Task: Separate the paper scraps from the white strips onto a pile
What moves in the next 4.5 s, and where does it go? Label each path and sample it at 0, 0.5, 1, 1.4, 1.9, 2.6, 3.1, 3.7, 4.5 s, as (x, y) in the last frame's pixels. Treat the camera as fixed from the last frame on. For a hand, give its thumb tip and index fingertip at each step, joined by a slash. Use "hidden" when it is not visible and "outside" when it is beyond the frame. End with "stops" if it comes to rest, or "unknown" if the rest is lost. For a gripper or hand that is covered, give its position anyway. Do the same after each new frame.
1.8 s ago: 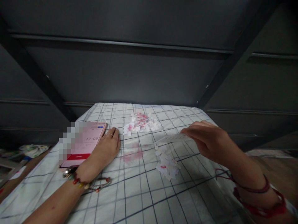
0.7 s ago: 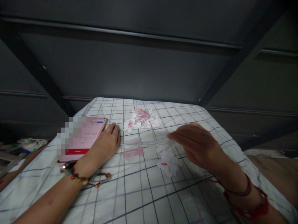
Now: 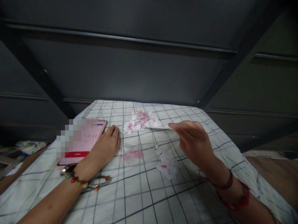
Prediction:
clear plastic stencil ruler: (162, 128) (171, 126) (177, 122) (177, 123) (178, 124) (178, 124) (182, 125) (181, 124) (178, 125)
small clump of white paper scraps: hidden hidden (156, 127) (157, 129) (158, 132) stops
right hand: (183, 131)/(168, 128) (190, 127)/(176, 125) (194, 124)/(181, 120) (194, 124)/(181, 121) (196, 124)/(183, 120) (197, 123)/(184, 121) (201, 124)/(187, 123) (199, 124)/(185, 123) (196, 125)/(183, 123)

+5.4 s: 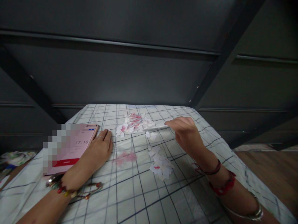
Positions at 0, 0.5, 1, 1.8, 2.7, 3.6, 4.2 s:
clear plastic stencil ruler: (159, 128) (161, 128) (164, 128) (170, 130) (164, 128) (161, 138) (157, 142)
small clump of white paper scraps: (152, 136) (152, 137) (153, 139) (155, 151) hidden hidden hidden
right hand: (178, 126)/(164, 127) (180, 124)/(168, 126) (181, 124)/(170, 128) (189, 127)/(176, 129) (183, 126)/(171, 128) (184, 133)/(168, 136) (179, 135)/(165, 140)

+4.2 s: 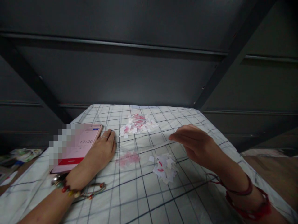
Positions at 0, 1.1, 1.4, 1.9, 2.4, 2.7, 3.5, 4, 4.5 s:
clear plastic stencil ruler: (161, 143) (168, 129) (171, 123) (171, 124) (174, 125) (170, 124) (172, 124) (173, 126) (171, 126)
right hand: (184, 137)/(170, 141) (186, 128)/(175, 128) (186, 125)/(176, 120) (189, 124)/(177, 121) (189, 124)/(178, 124) (188, 125)/(175, 124) (189, 125)/(176, 123) (191, 126)/(177, 124) (190, 126)/(177, 127)

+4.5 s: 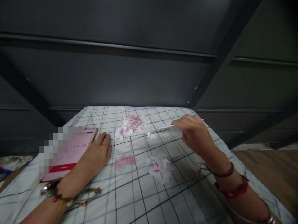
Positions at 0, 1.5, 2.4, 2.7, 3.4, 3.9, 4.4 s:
clear plastic stencil ruler: (166, 128) (156, 135) (144, 148) (159, 129) (161, 138) (164, 143) (164, 133)
right hand: (184, 127)/(171, 128) (178, 134)/(164, 138) (164, 142)/(153, 147) (179, 130)/(165, 130) (178, 129)/(168, 134) (181, 132)/(172, 136) (181, 129)/(171, 132)

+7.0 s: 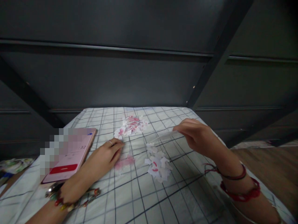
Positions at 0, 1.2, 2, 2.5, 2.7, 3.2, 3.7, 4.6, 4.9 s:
clear plastic stencil ruler: (165, 134) (136, 140) (140, 142) (148, 138) (152, 135) (158, 137) (153, 133) (128, 131) (120, 134)
left hand: (121, 149)/(126, 148) (106, 143)/(110, 140) (116, 146)/(122, 140) (124, 148)/(128, 143) (121, 145)/(124, 145) (108, 141)/(112, 137) (106, 145)/(108, 144) (105, 147)/(104, 142) (105, 147)/(106, 143)
right hand: (186, 130)/(173, 133) (148, 142)/(142, 141) (164, 137)/(152, 142) (173, 136)/(159, 139) (175, 133)/(160, 136) (181, 130)/(168, 135) (174, 131)/(162, 132) (147, 129)/(137, 132) (134, 130)/(129, 134)

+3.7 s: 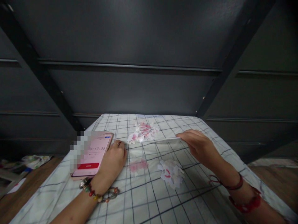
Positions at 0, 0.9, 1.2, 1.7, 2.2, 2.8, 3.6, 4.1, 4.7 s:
clear plastic stencil ruler: (167, 139) (145, 136) (138, 138) (137, 138) (147, 143) (149, 144) (153, 144) (149, 143) (154, 147)
left hand: (123, 148)/(124, 147) (121, 149)/(120, 145) (122, 149)/(121, 145) (122, 149)/(120, 146) (122, 150)/(124, 143) (127, 152)/(134, 150) (120, 149)/(128, 144) (120, 149)/(126, 145) (120, 150)/(126, 146)
right hand: (187, 138)/(176, 139) (163, 136)/(154, 138) (152, 136)/(146, 139) (150, 136)/(144, 139) (167, 140)/(156, 144) (170, 143)/(158, 145) (174, 143)/(161, 144) (169, 142)/(157, 144) (177, 140)/(164, 144)

